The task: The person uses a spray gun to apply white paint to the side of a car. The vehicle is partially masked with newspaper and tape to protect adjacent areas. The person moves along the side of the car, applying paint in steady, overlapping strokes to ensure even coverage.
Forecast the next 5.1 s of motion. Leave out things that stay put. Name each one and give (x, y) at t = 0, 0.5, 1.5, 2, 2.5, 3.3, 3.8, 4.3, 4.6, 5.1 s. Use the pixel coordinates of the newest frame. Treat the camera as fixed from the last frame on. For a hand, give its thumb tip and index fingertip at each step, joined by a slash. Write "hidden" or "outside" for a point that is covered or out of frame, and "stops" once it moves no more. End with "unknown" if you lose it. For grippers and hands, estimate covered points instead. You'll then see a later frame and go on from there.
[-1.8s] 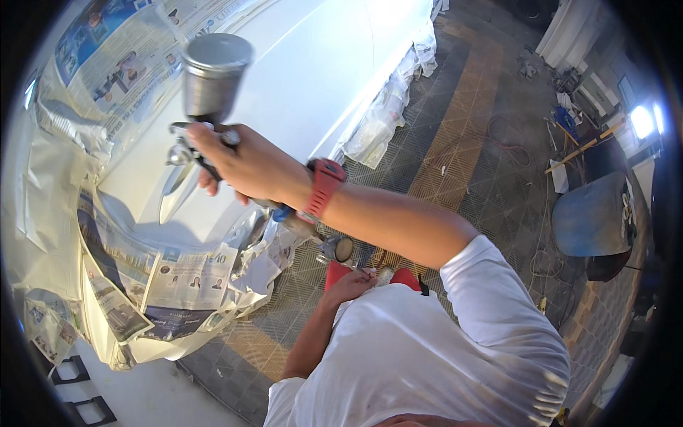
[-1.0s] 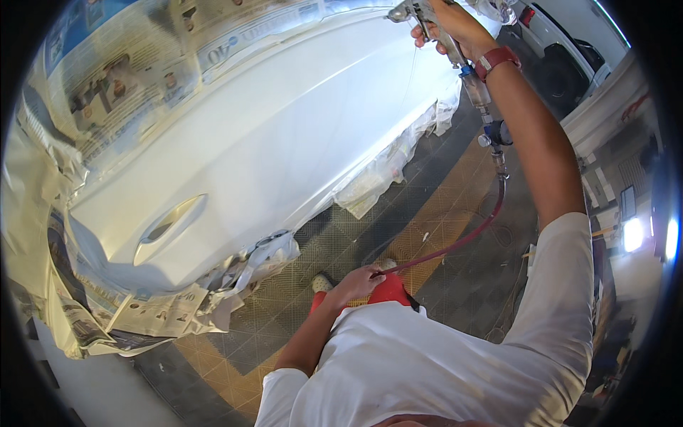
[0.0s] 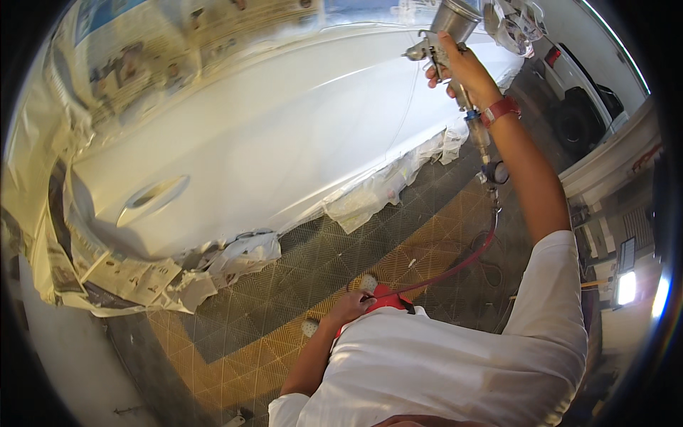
metal spray gun with paint cup: (440, 45) (161, 123) (421, 64) (496, 69) (435, 113) (164, 261) (386, 167) (468, 120) (457, 131) (283, 228)
red air hose: (448, 273) (370, 304) (428, 288) (450, 251) (393, 291) (293, 351) (367, 312) (404, 272) (385, 282) (322, 346)
left hand: (375, 301)/(371, 296) (318, 333)/(317, 328) (357, 317)/(353, 314) (390, 287)/(385, 290) (337, 323)/(334, 324) (286, 387)/(291, 387) (324, 346)/(322, 347) (357, 310)/(353, 312) (341, 317)/(336, 320) (296, 375)/(295, 377)
right hand: (439, 34)/(432, 58) (139, 112)/(170, 129) (427, 53)/(414, 77) (497, 63)/(484, 76) (440, 118)/(421, 129) (163, 280)/(161, 265) (390, 183)/(374, 189) (472, 121)/(457, 128) (457, 129)/(443, 138) (281, 244)/(275, 241)

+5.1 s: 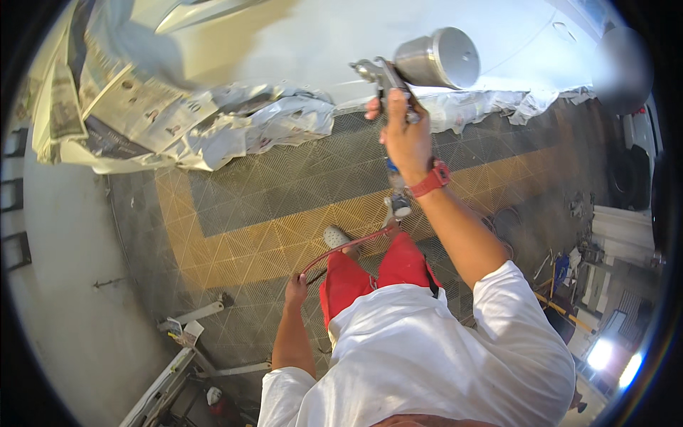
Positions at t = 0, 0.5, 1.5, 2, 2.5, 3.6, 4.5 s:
metal spray gun with paint cup: (397, 73) (271, 94) (552, 101) (491, 102) (308, 121) (531, 110) (356, 118)
red air hose: (341, 247) (327, 258) (440, 199) (382, 226) (322, 254) (421, 202) (348, 223)
left hand: (303, 273)/(300, 275) (298, 294)/(296, 294) (388, 216)/(381, 218) (336, 246)/(330, 249) (297, 292)/(300, 295) (384, 212)/(372, 205) (351, 172)/(359, 170)
right hand: (392, 89)/(374, 88) (256, 119)/(256, 102) (556, 102)/(541, 101) (488, 112)/(473, 112) (299, 142)/(299, 118) (535, 115)/(522, 111) (354, 134)/(344, 124)

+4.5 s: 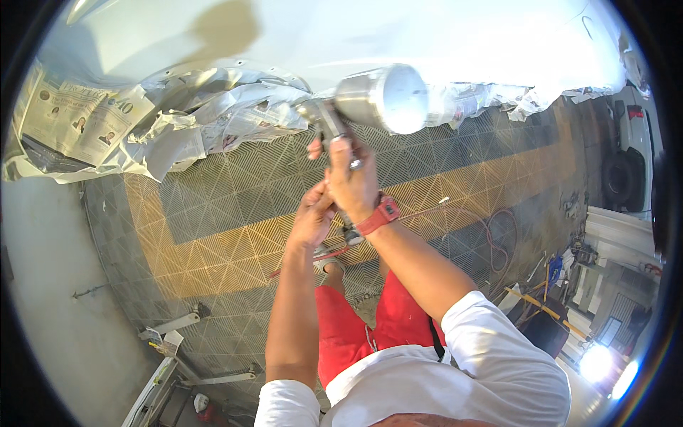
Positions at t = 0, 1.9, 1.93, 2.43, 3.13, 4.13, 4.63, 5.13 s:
metal spray gun with paint cup: (336, 112) (336, 113) (335, 114) (486, 106) (472, 108) (484, 111) (454, 107) (334, 124)
red air hose: (326, 256) (301, 262) (302, 262) (380, 229) (365, 224) (386, 215) (368, 210) (314, 261)
left hand: (330, 187)/(341, 182) (273, 310)/(275, 314) (273, 309)/(276, 313) (324, 264)/(317, 267) (315, 267)/(312, 277) (344, 251)/(338, 256) (334, 251)/(330, 258) (294, 316)/(299, 317)
right hand: (333, 137)/(318, 121) (336, 136)/(335, 113) (338, 135)/(335, 114) (489, 112)/(473, 113) (472, 110)/(460, 110) (483, 113)/(473, 115) (450, 109)/(442, 110) (332, 130)/(330, 125)

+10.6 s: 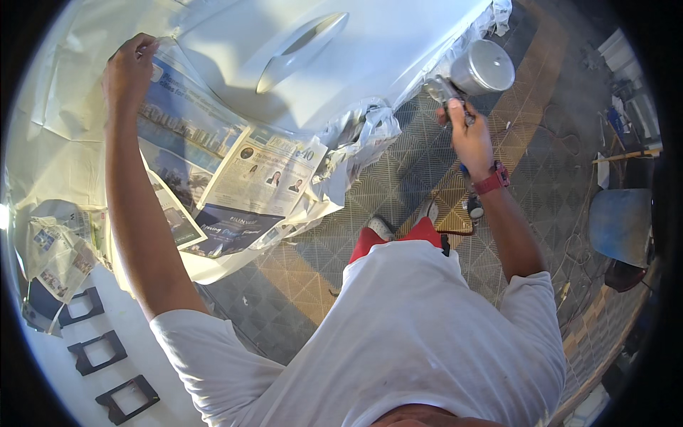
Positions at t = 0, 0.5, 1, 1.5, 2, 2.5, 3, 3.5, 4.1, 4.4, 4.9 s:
metal spray gun with paint cup: (454, 88) (386, 175) (488, 132) (501, 157) (543, 187) (561, 229) (564, 238) (568, 238) (570, 244) (573, 243) (574, 237)
large printed newspaper sheet: (222, 165) (224, 170) (229, 167) (236, 187) (269, 237) (307, 248) (340, 268) (374, 275) (412, 288) (428, 283) (434, 236)
left hand: (153, 42)/(150, 42) (148, 57)/(145, 58) (167, 107)/(167, 105) (263, 213)/(265, 206) (360, 263)/(360, 260) (408, 278)/(408, 275) (430, 285)/(427, 284) (437, 316)/(434, 318) (429, 322)/(423, 323) (427, 307)/(420, 308) (421, 259)/(412, 262)
right hand: (447, 104)/(440, 115) (391, 190)/(383, 175) (484, 143)/(480, 141) (502, 168)/(494, 169) (543, 200)/(532, 182) (557, 241)/(552, 222) (563, 252)/(556, 235) (566, 252)/(564, 234) (568, 258)/(568, 239) (569, 256)/(572, 239) (571, 249)/(570, 240)

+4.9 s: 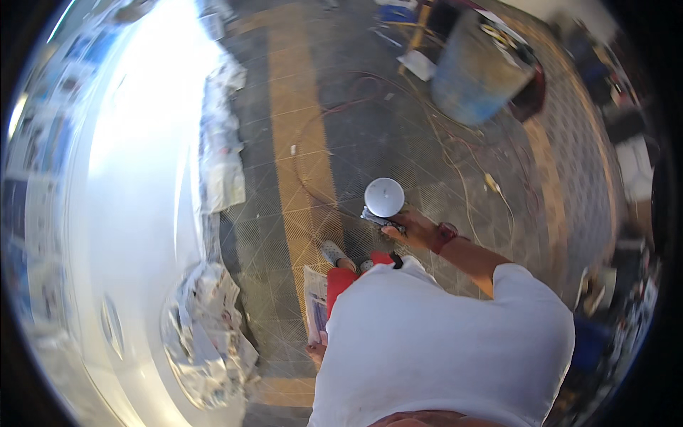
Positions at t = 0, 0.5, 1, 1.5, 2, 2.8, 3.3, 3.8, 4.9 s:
metal spray gun with paint cup: (382, 213) (413, 208) (454, 174) (457, 108) (473, 85) (500, 77) (501, 82) (481, 67) (407, 56)
large printed newspaper sheet: (316, 304) (284, 276) (269, 242) (296, 189) (312, 88) (477, 26) (503, 43) (502, 34) hidden
left hand: (310, 337)/(309, 343) (270, 268)/(268, 269) (296, 232)/(293, 236) (284, 154)/(282, 159) (341, 42)/(339, 45) (517, 6)/(516, 7) (554, 28)/(553, 26) (363, 86)/(359, 91) (409, 179)/(409, 186)
right hand: (388, 230)/(385, 218) (410, 221)/(409, 206) (451, 184)/(447, 172) (452, 112)/(452, 111) (465, 82)/(467, 87) (496, 73)/(494, 78) (496, 78)/(495, 80) (481, 67)/(477, 68) (410, 67)/(403, 67)

